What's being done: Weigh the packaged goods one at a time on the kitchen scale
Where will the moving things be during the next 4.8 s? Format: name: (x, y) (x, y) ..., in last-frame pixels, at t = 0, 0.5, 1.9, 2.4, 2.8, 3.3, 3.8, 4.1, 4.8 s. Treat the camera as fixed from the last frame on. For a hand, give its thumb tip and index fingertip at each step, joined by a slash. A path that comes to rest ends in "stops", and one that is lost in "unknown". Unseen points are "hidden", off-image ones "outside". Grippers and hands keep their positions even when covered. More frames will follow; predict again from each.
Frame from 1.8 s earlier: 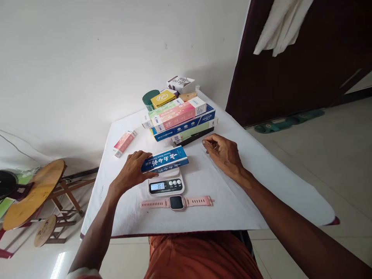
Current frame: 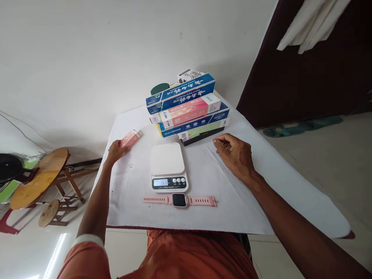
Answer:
bright blue toothpaste box: (180, 94) (180, 94) (180, 94) (180, 94) (181, 88) (182, 87) (155, 109) (177, 158) (160, 159)
pink toothpaste box: (129, 140) (156, 163) (188, 96) (188, 100) (186, 102) stops
left hand: (128, 147)/(122, 144) (151, 173)/(147, 160) (182, 111)/(176, 95) (183, 100)/(178, 90) (173, 94)/(171, 91) (172, 95)/(169, 93) (144, 124)/(137, 108) (166, 165)/(164, 153) (149, 168)/(148, 155)

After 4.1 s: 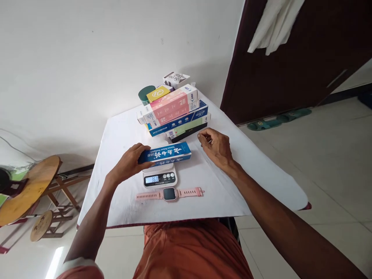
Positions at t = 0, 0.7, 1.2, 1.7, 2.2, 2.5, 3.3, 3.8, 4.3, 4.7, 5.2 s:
bright blue toothpaste box: (164, 154) (149, 157) (119, 139) (122, 127) (114, 128) stops
pink toothpaste box: (168, 104) (168, 104) (168, 104) (168, 104) (170, 100) (163, 102) (154, 155) (111, 141) (122, 123) (122, 121) (115, 123)
left hand: (155, 162)/(153, 151) (140, 166)/(139, 154) (113, 144)/(113, 138) (117, 132)/(115, 125) (168, 112)/(160, 100) (158, 115)/(149, 103) (150, 163)/(148, 148) (108, 148)/(105, 140) (117, 129)/(116, 123) (122, 123)/(116, 116) (177, 120)/(172, 109)

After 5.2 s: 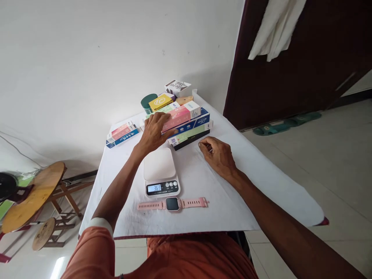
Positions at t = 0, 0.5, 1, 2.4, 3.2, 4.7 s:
light green toothpaste box: (166, 109) (166, 109) (160, 113) (134, 147) (138, 167) (116, 128)
left hand: (179, 129)/(173, 118) (156, 113)/(154, 121) (154, 119)/(151, 121) (126, 162)/(123, 148) (127, 178)/(128, 163) (173, 127)/(165, 116)

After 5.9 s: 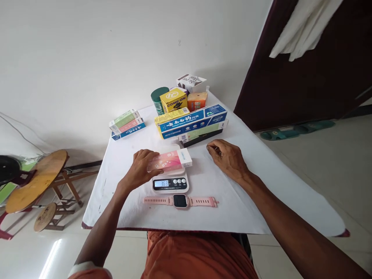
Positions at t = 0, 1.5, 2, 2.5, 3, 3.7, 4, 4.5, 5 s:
pink toothpaste box with white end: (168, 161) (128, 139) stops
dark blue toothpaste box: (192, 122) (192, 120) (189, 124) (167, 161) (151, 156) (126, 130) stops
light green toothpaste box: (202, 133) (202, 133) (202, 133) (202, 133) (202, 133) (202, 133) (202, 133) (208, 123) (171, 158)
left hand: (162, 171)/(161, 156) (181, 126)/(177, 113) (178, 136)/(176, 122) (156, 173)/(155, 157) (146, 166)/(146, 152) (126, 136)/(121, 127) (179, 135)/(176, 124) (198, 132)/(193, 124) (161, 167)/(159, 154)

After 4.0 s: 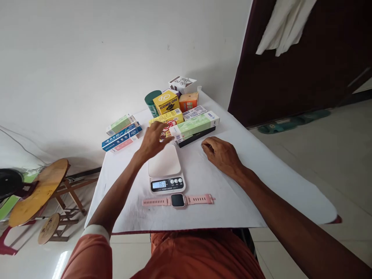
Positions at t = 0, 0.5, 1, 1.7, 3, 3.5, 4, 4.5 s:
light green toothpaste box: (195, 126) (199, 122) (166, 159) (156, 161) (121, 129) stops
yellow snack box with red logo: (167, 122) (167, 122) (167, 122) (167, 122) (169, 123) (149, 125) (158, 157) (137, 154)
left hand: (172, 136)/(169, 126) (192, 131)/(186, 124) (157, 169)/(155, 155) (148, 173)/(145, 161) (165, 126)/(160, 119) (143, 129)/(137, 123) (151, 163)/(148, 147) (127, 162)/(120, 152)

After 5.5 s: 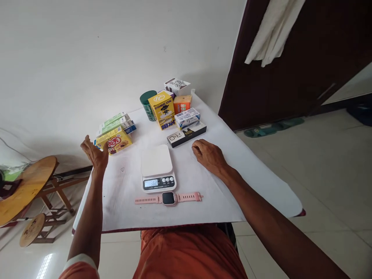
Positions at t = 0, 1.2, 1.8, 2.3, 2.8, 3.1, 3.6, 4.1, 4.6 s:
flat black and white box: (187, 134) (164, 151) (151, 159) (111, 123) stops
small white and blue box: (187, 118) (187, 118) (187, 118) (187, 118) (187, 118) (187, 118) (187, 114) (151, 159) (151, 161)
left hand: (110, 142)/(91, 132) (151, 160)/(149, 154) (143, 166)/(143, 159) (108, 125)/(109, 122) (135, 119)/(132, 109) (185, 124)/(182, 113) (183, 127)/(181, 115) (151, 168)/(147, 155) (153, 170)/(149, 156)

